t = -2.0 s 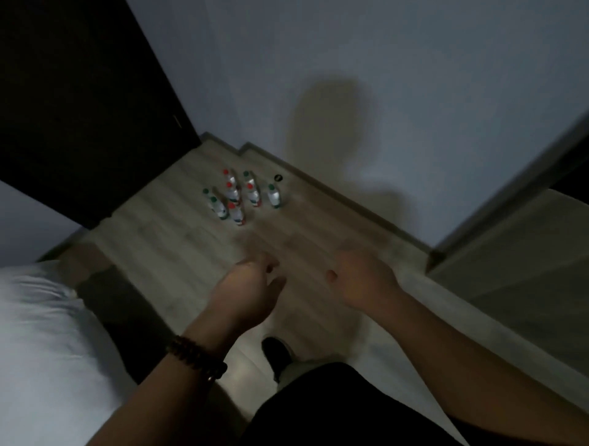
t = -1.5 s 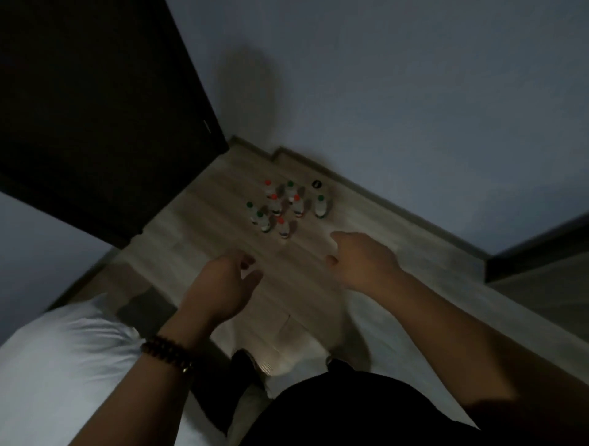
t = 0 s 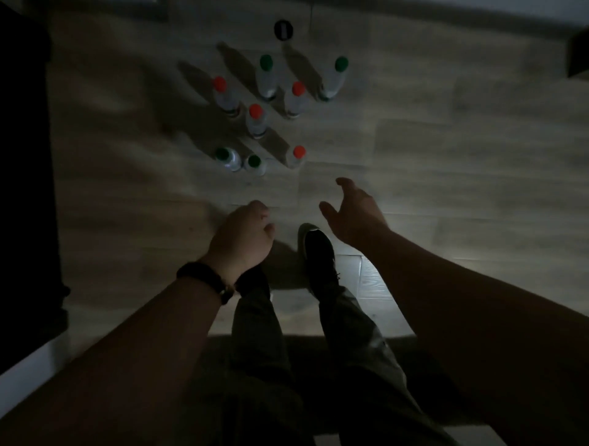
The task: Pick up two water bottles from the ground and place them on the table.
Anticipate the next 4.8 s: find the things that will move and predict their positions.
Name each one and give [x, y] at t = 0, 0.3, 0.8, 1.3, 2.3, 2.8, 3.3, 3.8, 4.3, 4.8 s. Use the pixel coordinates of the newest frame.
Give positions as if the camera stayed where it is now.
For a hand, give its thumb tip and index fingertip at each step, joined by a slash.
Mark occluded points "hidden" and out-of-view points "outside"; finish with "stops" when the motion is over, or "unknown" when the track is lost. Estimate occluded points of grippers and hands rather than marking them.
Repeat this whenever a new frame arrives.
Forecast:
red-capped water bottle: [295, 156] [295, 156] [295, 156] [299, 179] hidden hidden hidden hidden hidden hidden
left hand: [270, 223]/[265, 217] [258, 205]/[250, 196] [266, 169]/[244, 151] [261, 164]/[248, 158] unknown
right hand: [320, 204]/[338, 178] [304, 187]/[324, 169] [288, 155]/[298, 136] [294, 184]/[301, 164] unknown

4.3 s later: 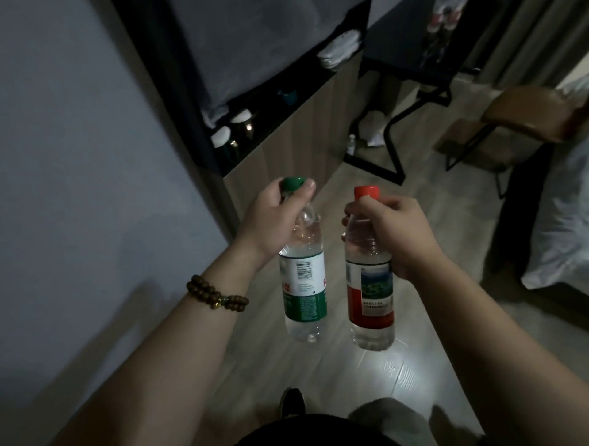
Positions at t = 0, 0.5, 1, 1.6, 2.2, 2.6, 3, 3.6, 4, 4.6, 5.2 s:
green-capped water bottle: [302, 265] [416, 151] [474, 87] [505, 24] outside outside outside outside outside [451, 11] [447, 19]
red-capped water bottle: [369, 271] [479, 146] [527, 75] [553, 2] outside outside outside outside outside outside outside
left hand: [316, 181]/[311, 197] [446, 79]/[430, 102] [505, 23]/[489, 43] outside outside outside outside outside outside outside outside
right hand: [352, 209]/[348, 216] [466, 104]/[462, 118] [518, 39]/[512, 59] outside outside outside outside outside outside outside outside

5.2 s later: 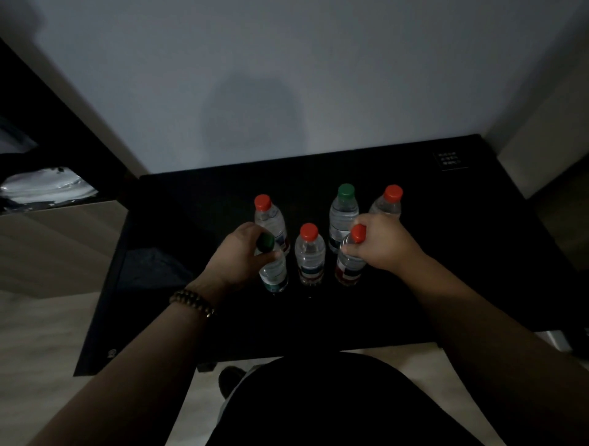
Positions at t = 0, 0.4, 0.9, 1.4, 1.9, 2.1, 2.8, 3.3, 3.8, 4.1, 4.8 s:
red-capped water bottle: [352, 257] [350, 259] [337, 262] [337, 262] hidden hidden hidden hidden hidden hidden hidden
left hand: [277, 254]/[269, 241] [275, 254]/[267, 242] [255, 226]/[237, 211] [125, 265]/[112, 250] outside outside outside outside outside outside outside
right hand: [343, 250]/[357, 241] [343, 250]/[348, 231] [311, 205]/[320, 172] [158, 258]/[159, 213] outside outside outside outside outside outside outside

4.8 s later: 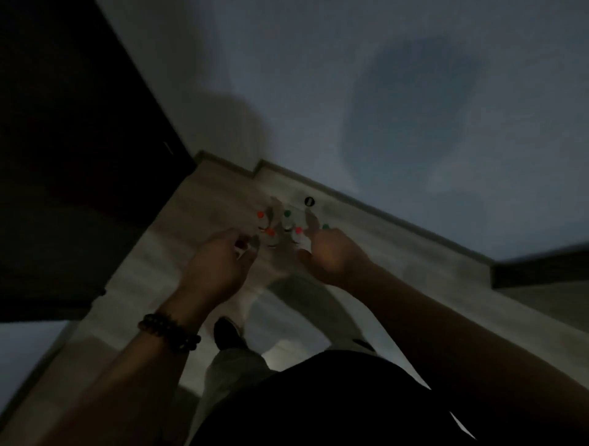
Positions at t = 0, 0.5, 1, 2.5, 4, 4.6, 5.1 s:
green-capped water bottle: hidden hidden hidden [247, 252] [232, 207] [452, 377] outside
red-capped water bottle: [271, 237] [271, 237] [271, 237] [266, 243] [329, 249] outside outside
left hand: [256, 247]/[249, 240] [203, 233]/[204, 230] [229, 237]/[228, 234] [253, 251]/[251, 247] [282, 167]/[276, 175] outside/[557, 389] outside
right hand: [302, 247]/[305, 246] [236, 252]/[248, 245] [246, 253]/[260, 244] [262, 234]/[263, 235] [350, 176]/[355, 190] outside outside

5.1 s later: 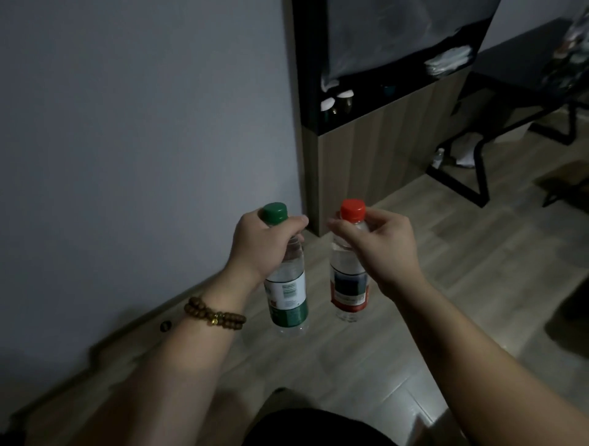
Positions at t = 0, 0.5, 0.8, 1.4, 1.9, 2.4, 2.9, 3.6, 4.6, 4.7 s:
green-capped water bottle: [285, 271] [392, 205] [451, 155] [549, 101] [588, 78] outside outside [553, 44] [535, 61] [538, 57]
red-capped water bottle: [350, 263] [473, 168] [537, 110] outside outside outside outside outside outside outside
left hand: [307, 216]/[301, 230] [441, 137]/[427, 154] [509, 86]/[495, 100] outside outside outside outside outside/[588, 7] [569, 26]/[562, 24] [574, 20]/[563, 20]
right hand: [330, 220]/[336, 220] [459, 144]/[462, 152] [529, 94]/[533, 95] outside outside outside outside outside outside/[588, 15] outside

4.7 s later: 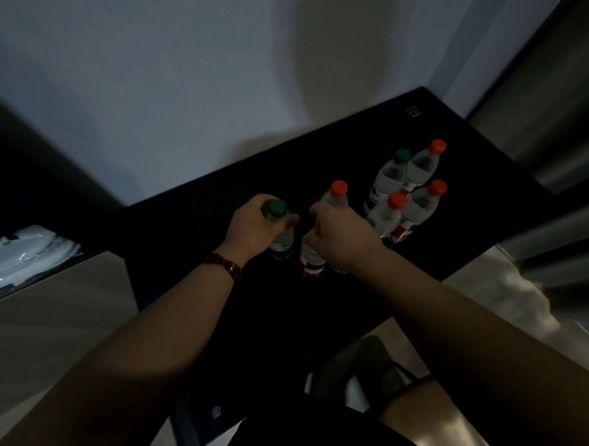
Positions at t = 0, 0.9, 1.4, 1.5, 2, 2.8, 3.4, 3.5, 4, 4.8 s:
red-capped water bottle: [313, 251] [289, 433] hidden hidden hidden hidden hidden hidden hidden hidden
left hand: [293, 219]/[280, 206] outside outside outside unknown
right hand: [305, 235]/[315, 215] outside outside outside outside unknown

